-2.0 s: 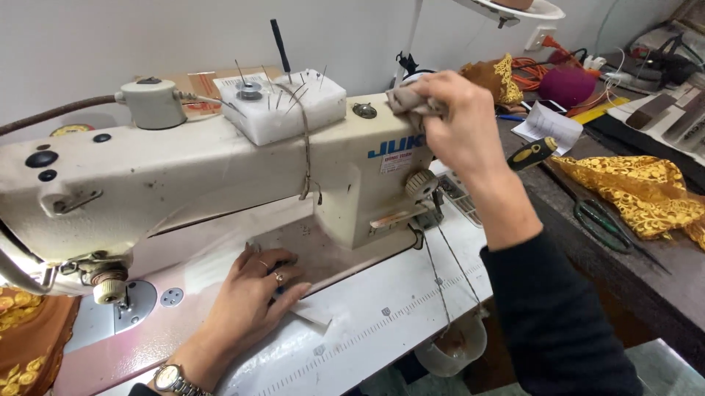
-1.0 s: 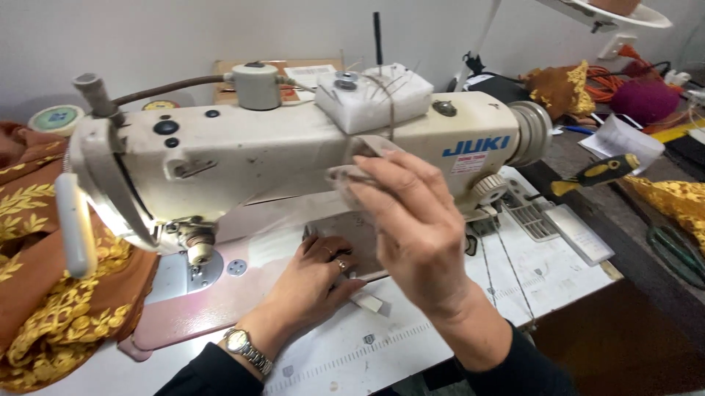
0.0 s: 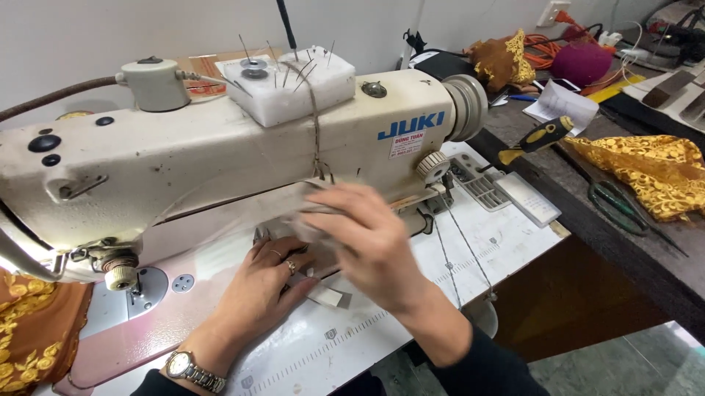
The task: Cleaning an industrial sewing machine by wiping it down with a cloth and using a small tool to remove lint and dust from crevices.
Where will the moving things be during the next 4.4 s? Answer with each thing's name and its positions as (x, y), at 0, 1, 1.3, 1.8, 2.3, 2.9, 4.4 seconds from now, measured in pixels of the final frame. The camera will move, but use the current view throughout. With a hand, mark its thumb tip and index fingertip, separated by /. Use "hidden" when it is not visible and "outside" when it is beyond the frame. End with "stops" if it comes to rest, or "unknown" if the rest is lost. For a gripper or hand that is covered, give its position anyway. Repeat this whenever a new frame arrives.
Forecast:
grey-beige cloth: (308, 215) (384, 201) (437, 152) (402, 182) (396, 185) (464, 247) (398, 234)
right hand: (307, 231)/(304, 218) (414, 216)/(377, 205) (456, 171)/(441, 148) (403, 175)/(399, 187) (415, 184)/(400, 184) (457, 261)/(456, 243) (381, 242)/(402, 242)

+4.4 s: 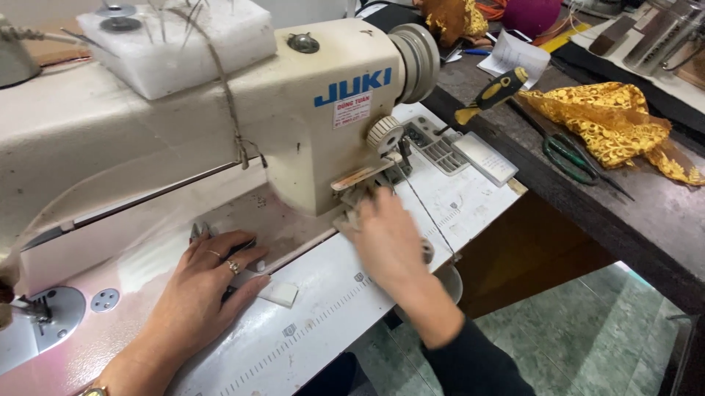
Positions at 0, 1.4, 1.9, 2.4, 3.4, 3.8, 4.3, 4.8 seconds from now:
grey-beige cloth: (355, 211) (428, 168) (437, 173) (449, 185) (429, 281) (464, 200) (483, 155) (460, 164)
right hand: (336, 222)/(360, 219) (427, 177)/(420, 169) (447, 188)/(427, 172) (450, 197)/(437, 177) (448, 287)/(414, 289) (464, 207)/(443, 201) (494, 151)/(493, 134) (442, 182)/(457, 165)

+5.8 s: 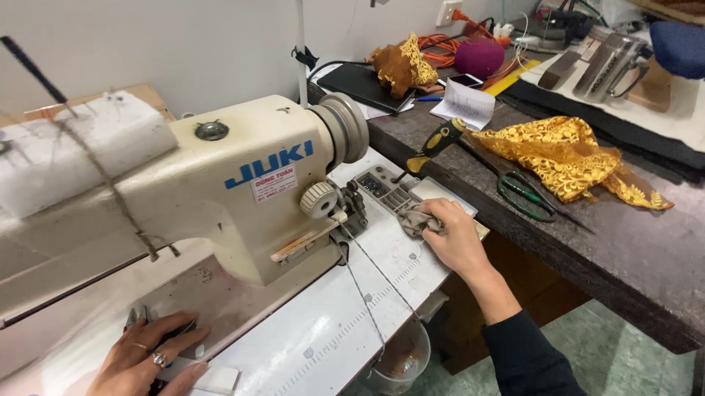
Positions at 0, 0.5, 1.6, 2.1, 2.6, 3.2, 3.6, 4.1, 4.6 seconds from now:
grey-beige cloth: (418, 220) (424, 197) (401, 232) (387, 228) (377, 252) (356, 260) (353, 256) (382, 236) (261, 299)
left hand: (199, 366)/(207, 325) (197, 359)/(205, 324) (195, 364)/(206, 326) (195, 366)/(203, 326) (199, 367)/(207, 328) (199, 370)/(208, 331) (199, 370)/(209, 334) (198, 372)/(206, 339) (198, 373)/(206, 341)
right hand: (427, 227)/(417, 214) (439, 206)/(422, 191) (407, 238)/(395, 245) (398, 237)/(379, 231) (388, 243)/(368, 250) (368, 272)/(357, 268) (366, 261)/(348, 258) (396, 246)/(386, 232) (269, 306)/(255, 300)

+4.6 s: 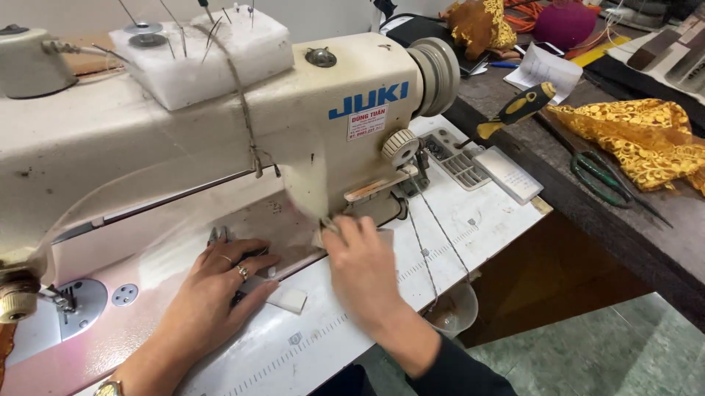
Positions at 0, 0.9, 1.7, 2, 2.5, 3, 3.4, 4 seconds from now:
grey-beige cloth: (331, 231) (392, 193) (394, 193) (391, 199) (380, 212) (371, 209) (333, 241) (366, 186)
right hand: (338, 238)/(325, 231) (392, 215)/(392, 223) (404, 216)/(397, 219) (407, 226)/(374, 215) (390, 198)/(389, 204) (385, 204)/(390, 199) (340, 225)/(336, 207) (328, 190)/(356, 172)

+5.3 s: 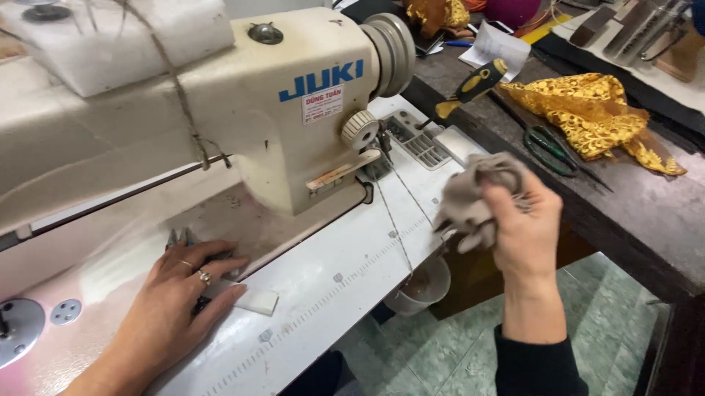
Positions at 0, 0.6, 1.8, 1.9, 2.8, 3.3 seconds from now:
grey-beige cloth: (476, 200) (421, 176) (448, 159) stops
red-handled pliers: (178, 239) (178, 239) (178, 239) (178, 239) (158, 289) (149, 270)
left hand: (239, 290)/(247, 263) (237, 287)/(246, 261) (150, 250)/(163, 247) (176, 251)/(163, 253) (173, 257)/(155, 241) (171, 252)/(156, 244)
right hand: (477, 181)/(473, 164) (409, 195)/(417, 157) (482, 118)/(496, 141) (488, 117)/(504, 126) (447, 163)/(439, 169) (445, 168)/(436, 181)

